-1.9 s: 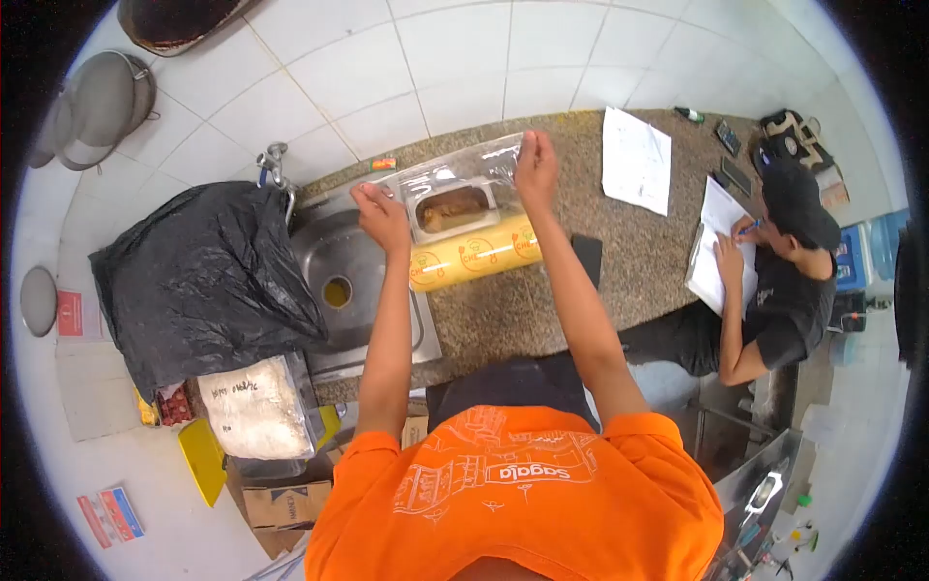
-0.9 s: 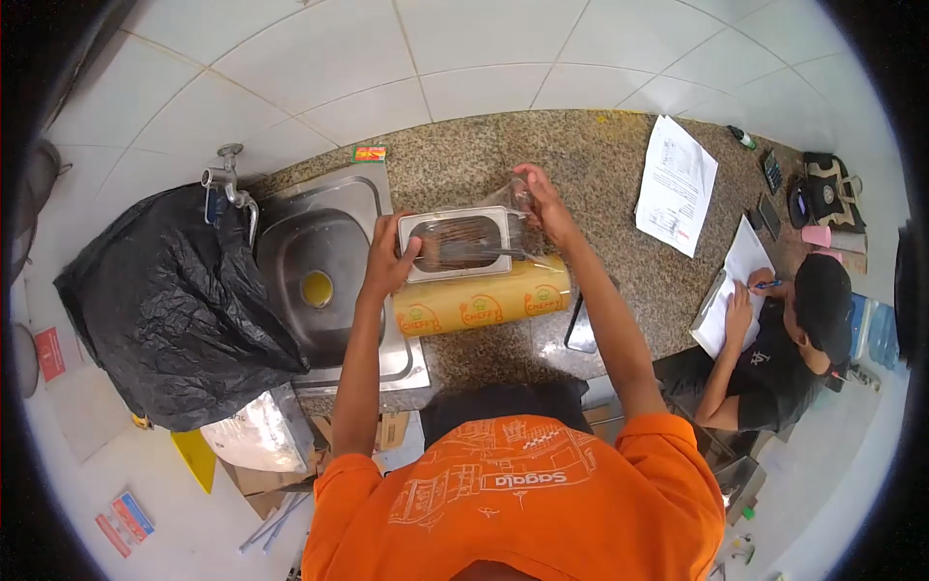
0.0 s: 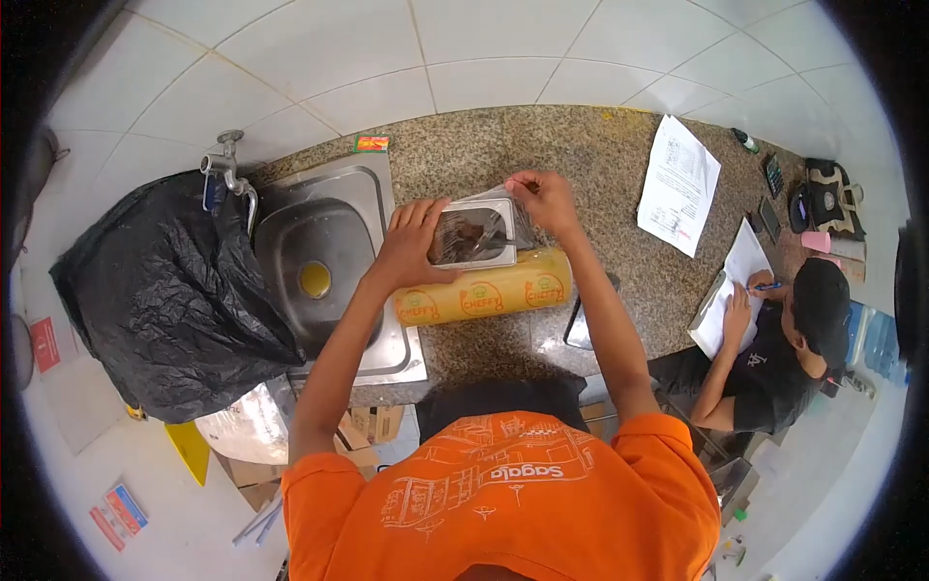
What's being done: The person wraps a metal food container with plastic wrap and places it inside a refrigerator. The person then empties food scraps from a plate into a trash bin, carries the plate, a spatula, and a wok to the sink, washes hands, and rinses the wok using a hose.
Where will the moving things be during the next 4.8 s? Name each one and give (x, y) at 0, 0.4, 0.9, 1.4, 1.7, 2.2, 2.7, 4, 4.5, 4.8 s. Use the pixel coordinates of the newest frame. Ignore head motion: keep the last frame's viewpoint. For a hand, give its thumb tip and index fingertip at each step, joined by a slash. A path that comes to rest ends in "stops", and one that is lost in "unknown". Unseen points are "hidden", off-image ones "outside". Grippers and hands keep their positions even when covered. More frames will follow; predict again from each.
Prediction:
metal food container: (464, 235) (464, 236) (460, 229) (455, 154) (489, 276) (498, 266) (493, 274) (502, 319) (513, 290) (506, 272)
yellow roll of plastic wrap: (482, 290) (482, 290) (482, 290) (482, 290) (482, 290) (482, 290) (459, 146) (480, 373) (478, 325) (490, 287)
left hand: (455, 270)/(447, 195) (436, 275)/(444, 192) (430, 268)/(446, 186) (412, 208)/(436, 112) (442, 340)/(470, 234) (512, 308)/(517, 242) (533, 310)/(515, 236) (484, 330)/(507, 280) (501, 324)/(542, 247) (495, 315)/(530, 198)
right hand: (512, 182)/(513, 179) (517, 201)/(508, 176) (501, 251)/(471, 189) (517, 207)/(480, 110) (551, 324)/(521, 226) (524, 286)/(517, 229) (528, 104)/(518, 114) (556, 359)/(545, 363) (557, 317)/(546, 324) (569, 285)/(558, 277)

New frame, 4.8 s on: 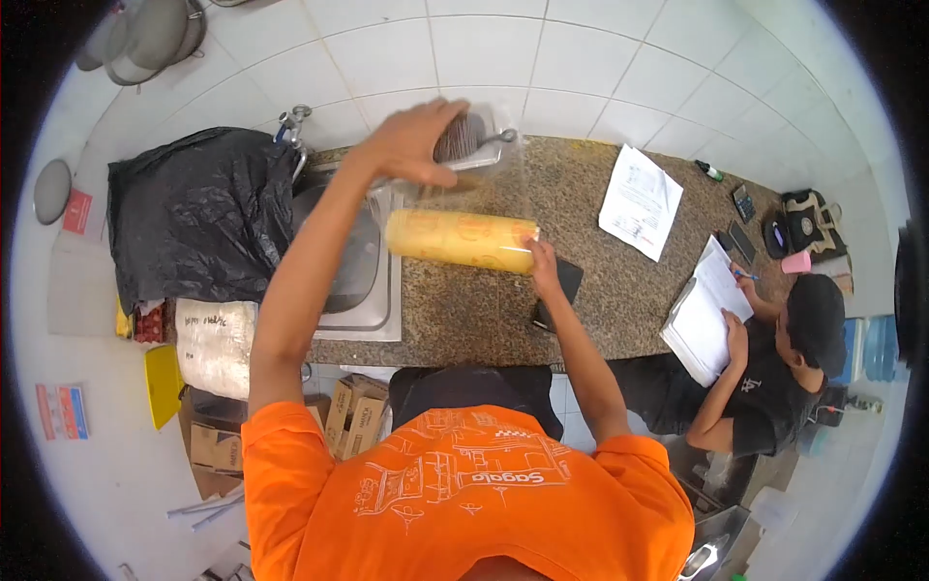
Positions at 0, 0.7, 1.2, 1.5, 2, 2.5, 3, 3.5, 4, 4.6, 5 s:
metal food container: (453, 141) (477, 281) (479, 289) (488, 275) (496, 275) (480, 301) (469, 353) (464, 340) (468, 327) (468, 327) (475, 319)
yellow roll of plastic wrap: (463, 241) (475, 225) (466, 235) (462, 215) (461, 218) (466, 218) (466, 251) (466, 245) (463, 225) (469, 217) (469, 217)
left hand: (447, 177)/(468, 104) (481, 310)/(492, 244) (510, 295)/(476, 251) (514, 296)/(476, 248) (507, 298)/(495, 243) (480, 330)/(483, 265) (470, 375)/(477, 317) (480, 348)/(465, 296) (435, 267)/(428, 270) (437, 277)/(428, 286) (430, 287)/(425, 294)
right hand: (525, 237)/(519, 238) (541, 211)/(529, 211) (465, 232)/(465, 216) (449, 179)/(461, 181) (434, 212)/(439, 198) (436, 198)/(454, 197) (454, 274)/(438, 219) (454, 266)/(430, 220) (425, 259)/(388, 241) (411, 268)/(413, 262) (401, 255)/(404, 247)

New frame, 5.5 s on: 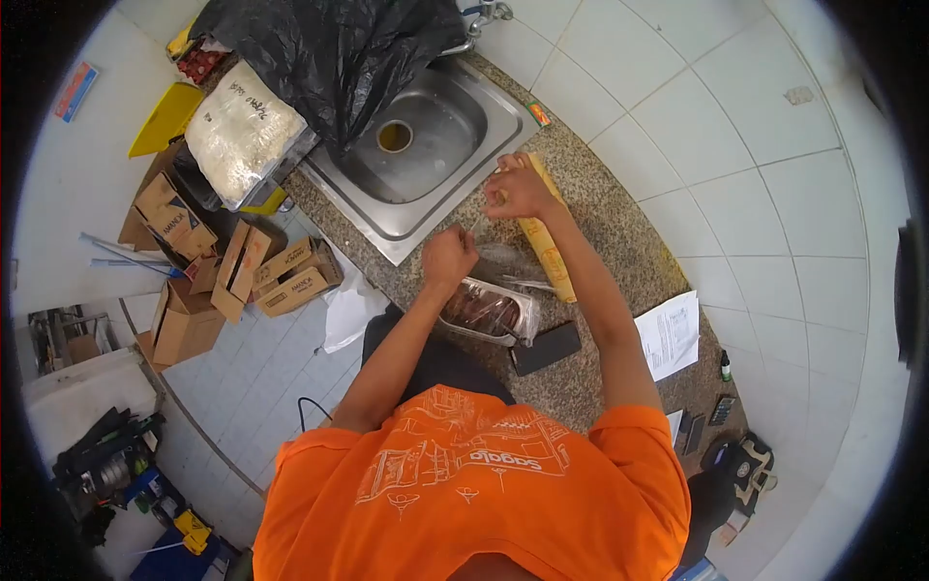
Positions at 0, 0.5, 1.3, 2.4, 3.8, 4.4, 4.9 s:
metal food container: (483, 311) (487, 299) (466, 269) (315, 290) (139, 481) (100, 462) (52, 393)
yellow roll of plastic wrap: (547, 228) (547, 228) (566, 225) (633, 243) hidden hidden hidden
left hand: (471, 231)/(460, 238) (463, 232)/(456, 235) (424, 221)/(414, 229) (312, 321)/(272, 268) (157, 486)/(136, 476) (110, 466)/(107, 461) (57, 398)/(52, 393)
right hand: (488, 203)/(498, 195) (490, 195)/(498, 188) (568, 155)/(584, 152) (678, 224)/(691, 232) (162, 472)/(146, 454) (111, 450)/(105, 437) (63, 381)/(61, 363)

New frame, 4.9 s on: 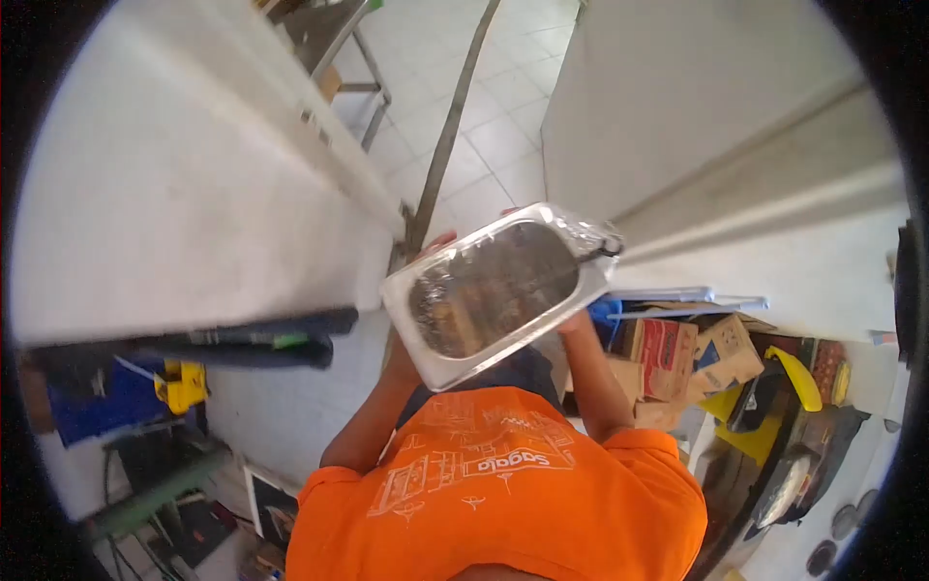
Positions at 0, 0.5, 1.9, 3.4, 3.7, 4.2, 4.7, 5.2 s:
metal food container: (493, 293) outside outside outside outside (738, 8) (758, 30) (748, 2)
left hand: (496, 348)/(428, 230) (392, 20)/(371, 3) outside outside outside (731, 7)/(729, 4) (755, 26)/(753, 27) outside
right hand: (517, 297)/(533, 227) (393, 34)/outside outside outside outside outside unknown

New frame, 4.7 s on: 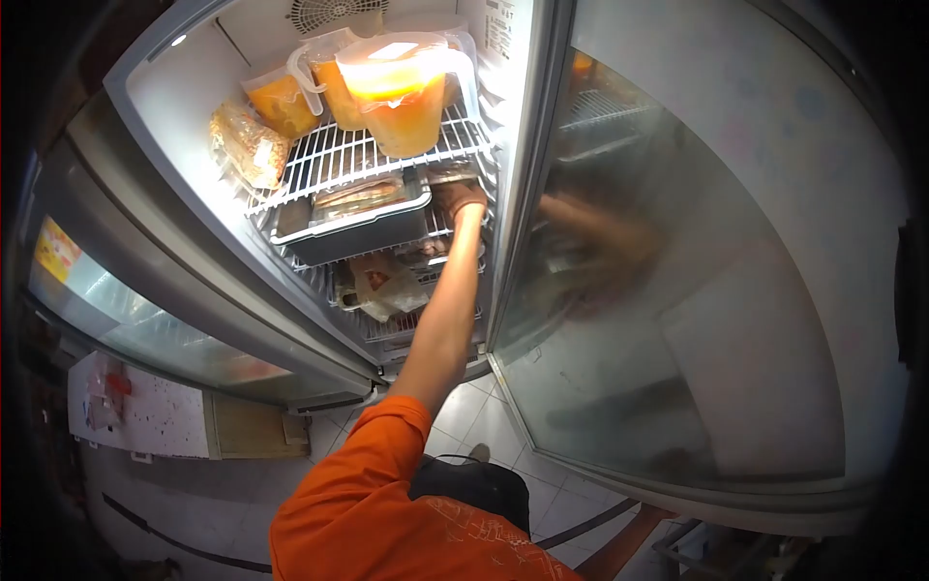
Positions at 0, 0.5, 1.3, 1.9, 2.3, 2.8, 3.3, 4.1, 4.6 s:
glass refrigerator door: hidden hidden (428, 248) (512, 377) stops
left hand: (476, 180)/(446, 184) (501, 379)/(493, 353) (379, 432)/(386, 405) (472, 576)/(485, 567) (485, 572)/(479, 565) outside outside outside outside

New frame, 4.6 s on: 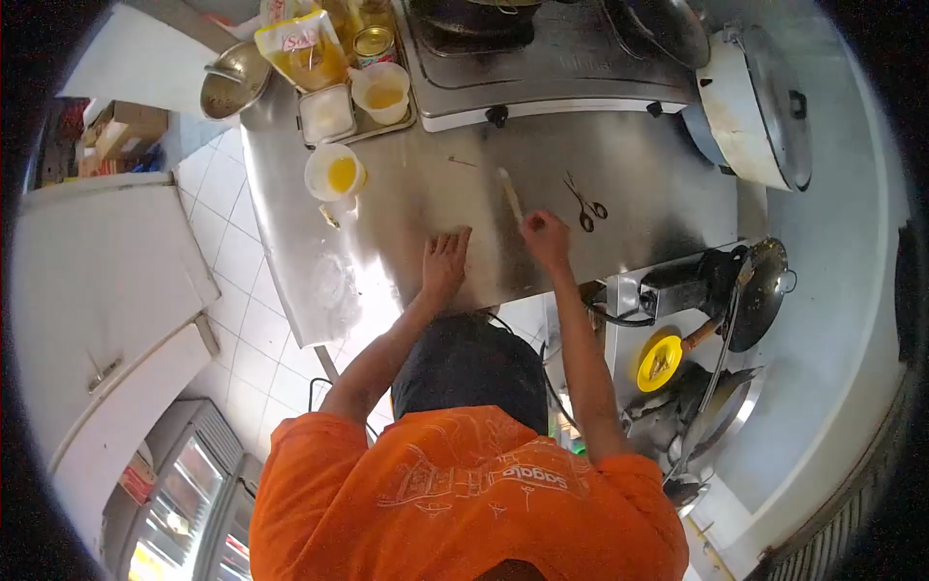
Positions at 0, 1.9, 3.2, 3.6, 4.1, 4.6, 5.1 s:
black wok with wooden handle: (756, 293) (756, 293) (672, 360) (371, 421) (199, 393) (137, 294) (107, 144)
long metal spatula: (730, 322) (730, 322) (668, 386) (426, 426) (235, 378) (158, 280) (123, 136)
yellow plate with food scraps: (659, 363) (659, 363) (583, 383) (515, 407) (335, 340) (219, 218) (181, 118)
left hand: (455, 251)/(462, 222) (664, 318)/(663, 312) (554, 439)/(547, 438) (378, 503)/(371, 505) (280, 470)/(280, 474) (177, 386)/(176, 389) (105, 229)/(104, 231)
right hand: (522, 222)/(528, 219) (620, 416)/(620, 411) (570, 407)/(569, 410) (519, 433)/(518, 435) (373, 361)/(373, 362) (242, 241)/(248, 235) (194, 126)/(195, 128)

